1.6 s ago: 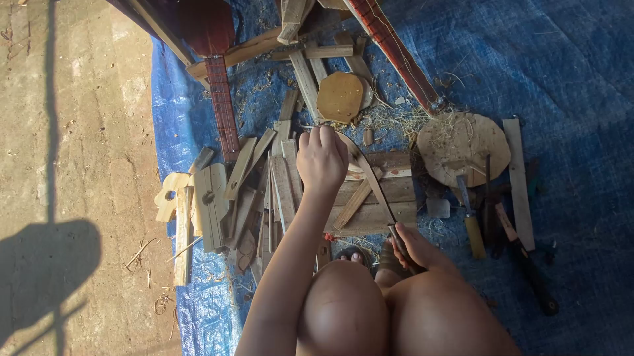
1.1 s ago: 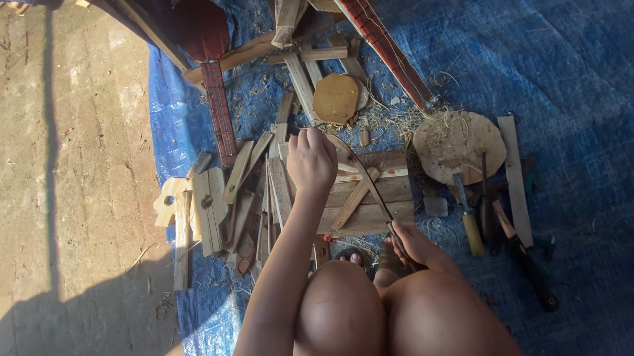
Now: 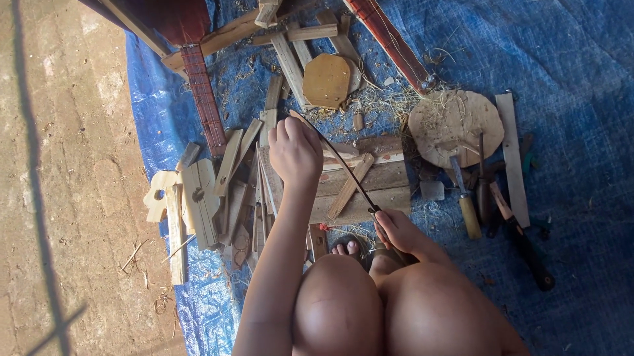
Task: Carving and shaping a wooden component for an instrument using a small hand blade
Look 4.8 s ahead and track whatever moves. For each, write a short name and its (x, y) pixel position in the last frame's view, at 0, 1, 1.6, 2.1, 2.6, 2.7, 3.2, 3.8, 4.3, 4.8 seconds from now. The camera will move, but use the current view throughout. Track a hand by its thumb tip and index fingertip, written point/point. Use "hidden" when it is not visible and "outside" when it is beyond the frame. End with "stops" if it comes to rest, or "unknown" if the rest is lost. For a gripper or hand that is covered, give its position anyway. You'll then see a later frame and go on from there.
hooked carving knife: (343, 164) (347, 167) (342, 178) (351, 172) (342, 174) (349, 170) (355, 169) (377, 173) (373, 174) (374, 178)
long flat wooden slat: (332, 154) (319, 156) (319, 164) (337, 164) (337, 164) (336, 165) (349, 163) (354, 163) (349, 157) (345, 159)
left hand: (302, 127)/(301, 136) (289, 150)/(290, 150) (286, 157)/(288, 163) (315, 162)/(318, 161) (309, 168)/(313, 164) (309, 172)/(315, 166) (321, 173)/(325, 165) (318, 165)/(328, 161) (305, 151)/(316, 143) (300, 151)/(311, 138)
right hand: (376, 213)/(376, 233) (381, 213)/(382, 233) (381, 220)/(385, 238) (385, 219)/(386, 236) (382, 221)/(384, 236) (387, 215)/(387, 233) (387, 217)/(387, 232) (400, 216)/(393, 231) (393, 211)/(396, 232) (393, 212)/(395, 232)

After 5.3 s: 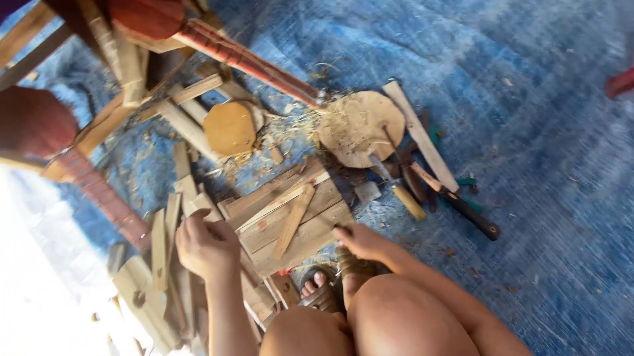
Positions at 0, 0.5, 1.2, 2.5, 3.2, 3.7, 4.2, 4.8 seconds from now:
hooked carving knife: (317, 215) (323, 205) (315, 192) (297, 195) (315, 189) stops
long flat wooden slat: (254, 210) (250, 207) (246, 204) (265, 190) (267, 188) (266, 188) (262, 186) (258, 179)
left hand: (208, 227)/(209, 214) (213, 224)/(216, 210) (206, 215)/(207, 205) (247, 159)/(212, 160) (237, 178)/(221, 165) (233, 182)/(220, 170) (233, 163)/(210, 159) (228, 150)/(179, 141)
right hand: (332, 227)/(345, 247) (342, 225)/(351, 240) (344, 224)/(354, 236) (332, 229)/(341, 252) (342, 221)/(351, 244) (344, 223)/(354, 245) (345, 231)/(353, 257) (340, 225)/(351, 253)

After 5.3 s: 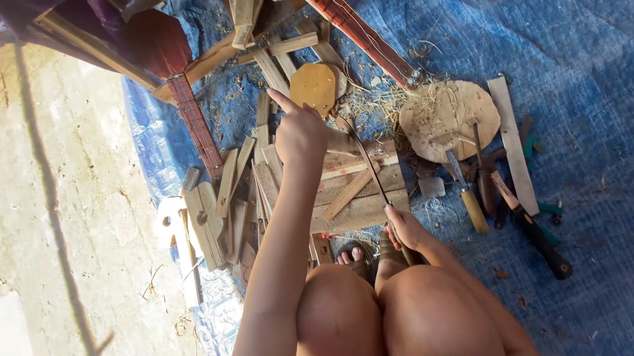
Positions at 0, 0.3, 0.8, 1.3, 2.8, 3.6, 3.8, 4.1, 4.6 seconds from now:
hooked carving knife: (369, 164) (360, 160) (372, 162) (366, 167) (381, 170) (368, 179) (361, 176) (362, 174) (344, 160)
long flat wooden slat: (335, 141) (336, 142) (345, 140) (337, 142) (346, 146) (335, 155) (334, 163) (317, 155) (321, 151)
left hand: (306, 110)/(270, 95) (306, 113)/(272, 96) (318, 113)/(288, 91) (309, 116)/(280, 97) (329, 110)/(297, 70) (327, 108)/(321, 121) (324, 127)/(318, 139) (300, 128)/(301, 145) (286, 120)/(293, 136)
right hand: (387, 206)/(388, 232) (384, 207)/(387, 236) (391, 207)/(394, 233) (385, 208)/(388, 230) (400, 212)/(406, 241) (392, 213)/(399, 240) (389, 212)/(395, 238) (391, 213)/(395, 238) (383, 204)/(384, 235)

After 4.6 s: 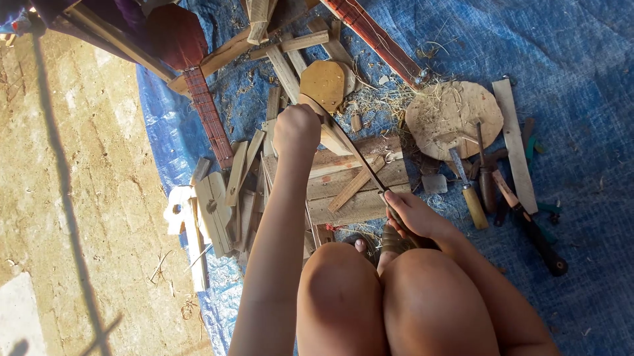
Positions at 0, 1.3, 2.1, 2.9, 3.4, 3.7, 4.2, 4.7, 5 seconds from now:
hooked carving knife: (352, 148) (362, 163) (354, 167) (331, 151) (319, 157) (346, 158) (333, 159) (343, 155) (356, 163)
long flat wooden slat: (330, 139) (315, 139) (307, 141) (308, 139) (305, 144) (306, 142) (309, 143) (313, 137) (320, 140)
left hand: (299, 109)/(304, 124) (280, 114)/(289, 131) (283, 104)/(284, 116) (296, 116)/(281, 131) (280, 126)/(276, 140) (283, 124)/(278, 137) (285, 125)/(280, 137) (295, 115)/(290, 127) (302, 116)/(296, 126)
right hand: (387, 190)/(386, 220) (383, 198)/(385, 225) (376, 202)/(383, 227) (365, 193)/(371, 216) (361, 195)/(369, 218) (371, 195)/(379, 218) (367, 201)/(372, 220) (374, 198)/(380, 218) (380, 201)/(384, 223)

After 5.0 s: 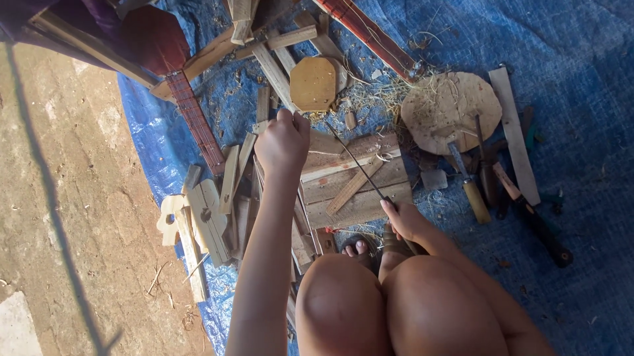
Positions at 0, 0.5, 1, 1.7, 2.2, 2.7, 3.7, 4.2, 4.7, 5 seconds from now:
hooked carving knife: (356, 162) (366, 162) (398, 161) (431, 179) (418, 193) (421, 177) (336, 178) (329, 173) (374, 170) (351, 174)
long flat wooden slat: (317, 142) (310, 146) (272, 196) (273, 205) (275, 208) (262, 199) (312, 174) (316, 168) (327, 169) (327, 174)
left hand: (297, 118)/(291, 129) (290, 127)/(282, 139) (222, 225)/(231, 232) (306, 249)/(304, 248) (304, 248)/(293, 251) (273, 255)/(260, 248) (307, 187)/(287, 179) (311, 180)/(288, 169) (323, 181)/(300, 170) (324, 186)/(299, 176)
right hand: (382, 201)/(388, 224) (390, 200)/(394, 224) (421, 207)/(424, 232) (428, 220)/(433, 224) (422, 216)/(425, 225) (428, 212)/(426, 224) (382, 216)/(394, 241) (380, 214)/(389, 228) (402, 211)/(407, 234) (394, 220)/(395, 240)

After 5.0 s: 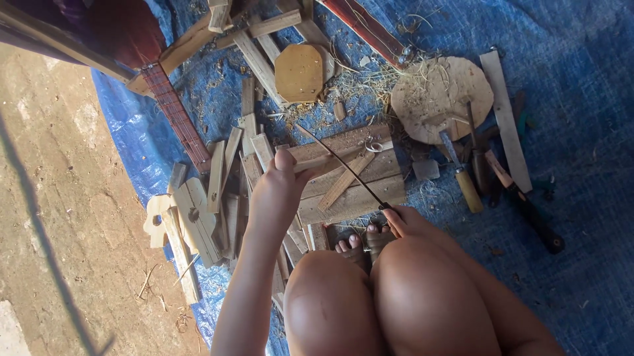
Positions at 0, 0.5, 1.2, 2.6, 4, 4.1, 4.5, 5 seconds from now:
hooked carving knife: (342, 163) (329, 162) (392, 164) (379, 155) (366, 145) (366, 138) (362, 143) (363, 148)
long flat wooden slat: (317, 163) (323, 163) (264, 182) (271, 193) stops
short brown wooden strip: (347, 180) (347, 180) (347, 180) (331, 149) stops
left hand: (314, 175)/(288, 167) (322, 174)/(297, 170) (229, 216)/(220, 221) (316, 169)/(311, 165) (319, 161)/(318, 157) stops
right hand: (386, 207)/(389, 228) (381, 206)/(383, 222) (410, 199)/(413, 224) (406, 198)/(408, 211) (391, 180)/(396, 201) (393, 177)/(396, 197) (388, 182)/(394, 206) (395, 183)/(411, 190)

